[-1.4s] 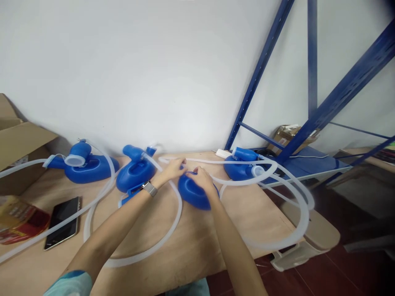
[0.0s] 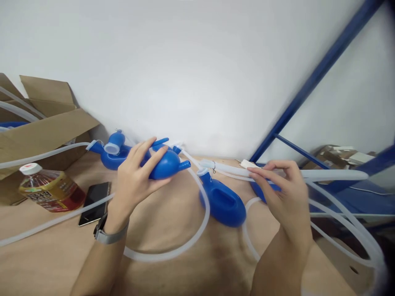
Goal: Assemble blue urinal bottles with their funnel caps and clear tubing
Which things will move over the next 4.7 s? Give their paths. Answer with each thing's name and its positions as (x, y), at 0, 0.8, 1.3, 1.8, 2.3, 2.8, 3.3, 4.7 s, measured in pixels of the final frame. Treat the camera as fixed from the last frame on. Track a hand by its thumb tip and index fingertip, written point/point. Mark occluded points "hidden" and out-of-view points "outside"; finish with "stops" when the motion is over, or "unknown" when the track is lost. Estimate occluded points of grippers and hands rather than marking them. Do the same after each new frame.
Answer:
blue funnel cap: (162, 164) (168, 166) (175, 172) (174, 181) (173, 182) (173, 185) (174, 169) (177, 183)
clear tubing: (315, 174) (288, 171) (292, 151) (273, 136) (269, 137) (268, 136) (280, 135) (277, 140)
left hand: (172, 173)/(169, 147) (175, 172)/(176, 153) (180, 179)/(183, 161) (179, 191)/(184, 166) (181, 197)/(181, 177) (184, 187)/(182, 186) (165, 191)/(171, 159) (178, 194)/(172, 191)
right hand: (254, 171)/(246, 167) (214, 175)/(212, 166) (209, 176)/(198, 171) (198, 186)/(197, 181) (198, 185)/(189, 181) (196, 182)/(186, 175) (200, 175)/(199, 170) (210, 184)/(218, 184)

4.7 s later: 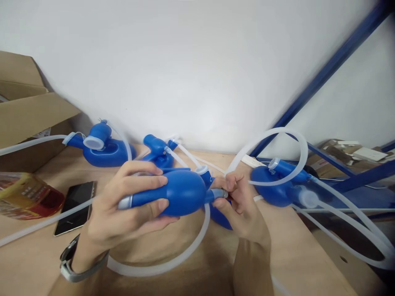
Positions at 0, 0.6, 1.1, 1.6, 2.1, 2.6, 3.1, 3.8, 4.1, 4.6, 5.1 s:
blue urinal bottle: (220, 215) (220, 215) (220, 215) (220, 215) (220, 215) (219, 214) (213, 197) (185, 176) (184, 177) (187, 167) (189, 163)
blue funnel cap: hidden (166, 166) (172, 173) (177, 171) (171, 169) (230, 202) (231, 173) (204, 150) stops
clear tubing: (293, 134) (315, 127) (321, 133) (319, 130) (310, 132) (308, 152) (300, 201) stops
blue urinal bottle: (273, 187) (273, 187) (273, 187) (273, 187) (273, 187) (273, 187) (273, 187) (273, 187) (287, 195) (361, 273) (371, 258)
blue funnel cap: (290, 171) (290, 171) (290, 171) (290, 171) (290, 171) (290, 171) (290, 171) (290, 171) (291, 173) (355, 232) (388, 232)
clear tubing with white cap: (373, 243) (373, 243) (373, 243) (373, 243) (373, 243) (373, 243) (373, 243) (373, 243) (292, 290) outside outside
white plastic ring: (274, 164) (274, 164) (274, 164) (274, 164) (274, 164) (274, 164) (274, 164) (274, 164) (275, 166) (330, 229) (322, 210)
clear tubing: (159, 270) (159, 270) (159, 270) (159, 270) (159, 270) (159, 270) (159, 270) (209, 237) outside outside outside
left hand: (172, 210)/(163, 209) (171, 176)/(160, 162) (170, 181)/(159, 165) (179, 182)/(169, 168) (176, 172)/(167, 156) (211, 190)/(204, 182) (209, 187)/(196, 165) (187, 236)/(197, 223) (177, 214)/(190, 202) (197, 186)/(201, 175) (205, 182)/(202, 169)
right hand: (215, 196)/(225, 194) (257, 177)/(254, 173) (213, 165)/(202, 170) (211, 166)/(206, 161) (212, 164)/(205, 153) (227, 206)/(228, 199) (209, 198)/(221, 182) (310, 176)/(304, 162) (306, 192)/(300, 193) outside outside

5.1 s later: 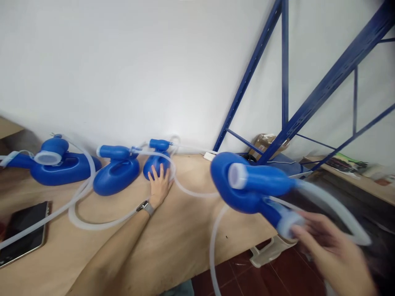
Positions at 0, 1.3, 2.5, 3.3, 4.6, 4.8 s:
blue urinal bottle: (156, 165) (145, 155) stops
blue urinal bottle: (241, 187) (189, 235) (172, 197) (170, 197) (179, 203) (179, 203)
blue funnel cap: (262, 178) (196, 223) (174, 179) (167, 178) (157, 171) (148, 167)
clear tubing with white cap: (213, 251) (145, 249) (184, 255) (176, 266) (176, 266) (203, 250)
white plastic ring: (237, 176) (179, 233) hidden (158, 178) (133, 184) (128, 185)
clear tubing: (108, 225) (108, 225) (108, 225) (86, 212) (115, 219) (115, 219)
left hand: (172, 179)/(169, 169) (186, 243)/(181, 214) (160, 172)/(165, 170) (144, 173)/(142, 175) (143, 169)/(150, 158) (137, 163)/(139, 158)

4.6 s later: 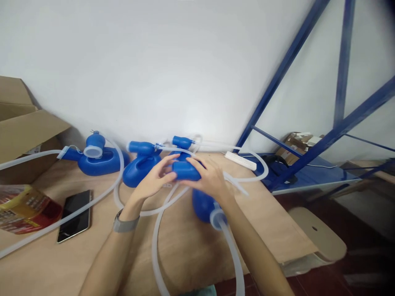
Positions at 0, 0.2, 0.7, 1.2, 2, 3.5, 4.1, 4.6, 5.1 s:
blue funnel cap: (186, 170) (177, 165) (182, 165) (188, 168) (196, 170) (206, 178) (205, 187) (198, 182) (196, 182)
left hand: (175, 167)/(179, 156) (169, 162)/(170, 157) (170, 159)/(170, 155) (175, 159)/(176, 158) (185, 181)/(181, 164) (196, 186)/(192, 171) (200, 184)/(192, 195) (195, 185)/(185, 189) (191, 186)/(181, 193)
right hand: (182, 179)/(187, 157) (189, 173)/(193, 161) (205, 172)/(203, 169) (209, 172)/(206, 171) (216, 174)/(214, 174) (251, 151)/(236, 162) (236, 148)/(233, 166) (236, 154)/(229, 166) (218, 169)/(211, 175)

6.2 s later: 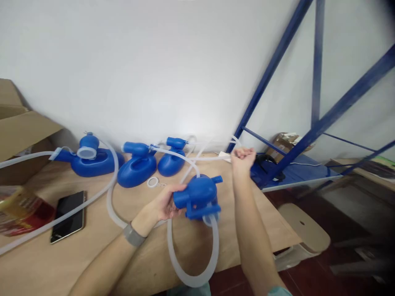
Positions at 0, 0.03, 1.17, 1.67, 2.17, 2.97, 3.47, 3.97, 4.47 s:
blue urinal bottle: (206, 210) (206, 210) (211, 193) (210, 199) (201, 211) (203, 206) (202, 206) (206, 203) (208, 200)
blue funnel cap: (197, 194) (195, 195) (154, 204) (154, 204) (154, 204) (154, 204) (154, 204) (154, 204) (139, 196)
clear tubing with white cap: (194, 280) (194, 280) (182, 292) (151, 271) (136, 255) (172, 233) stops
white plastic ring: hidden hidden hidden hidden hidden (182, 198) (182, 199) (146, 188) (131, 192)
left hand: (189, 181)/(184, 198) (186, 185)/(181, 196) (209, 197)/(205, 203) (197, 196)/(198, 201) (191, 194)/(189, 200) (155, 191)/(153, 191) (189, 203)/(179, 210) (154, 189)/(143, 198) (137, 202)/(131, 196)
right hand: (247, 141)/(242, 153) (249, 144)/(243, 154) (206, 217)/(203, 199) (201, 212)/(201, 185) (195, 212)/(197, 193) (199, 202)/(202, 189) (197, 204)/(203, 191) (203, 200)/(207, 187) (190, 206)/(187, 180)

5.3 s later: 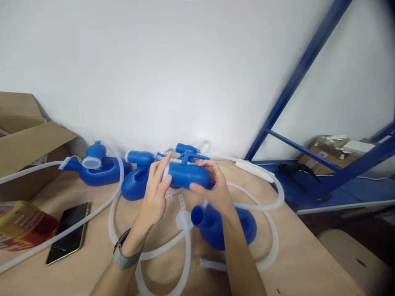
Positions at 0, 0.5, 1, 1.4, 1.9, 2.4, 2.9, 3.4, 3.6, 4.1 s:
blue funnel cap: (188, 175) (173, 178) (175, 182) (176, 181) (180, 183) (144, 220) (172, 233) stops
white plastic ring: (157, 195) (157, 195) (157, 195) (157, 195) (157, 195) (157, 195) (157, 195) (182, 201) (188, 213) hidden
white plastic ring: (167, 173) (168, 179) (166, 185) (165, 184) (168, 186) (130, 211) (150, 224) stops
left hand: (167, 174)/(170, 156) (176, 177)/(173, 166) (187, 184)/(180, 165) (186, 182)/(179, 169) (186, 189)/(180, 159) (148, 206)/(146, 200) (163, 196)/(163, 195) (181, 206)/(180, 209) (197, 219)/(197, 214) (211, 217)/(214, 201)
right hand: (188, 184)/(194, 166) (187, 184)/(186, 169) (186, 187)/(184, 173) (185, 188)/(184, 173) (186, 187)/(186, 174) (220, 209)/(219, 193) (224, 210)/(226, 213) (223, 211)/(227, 213) (223, 211)/(227, 212) (221, 214)/(227, 215)

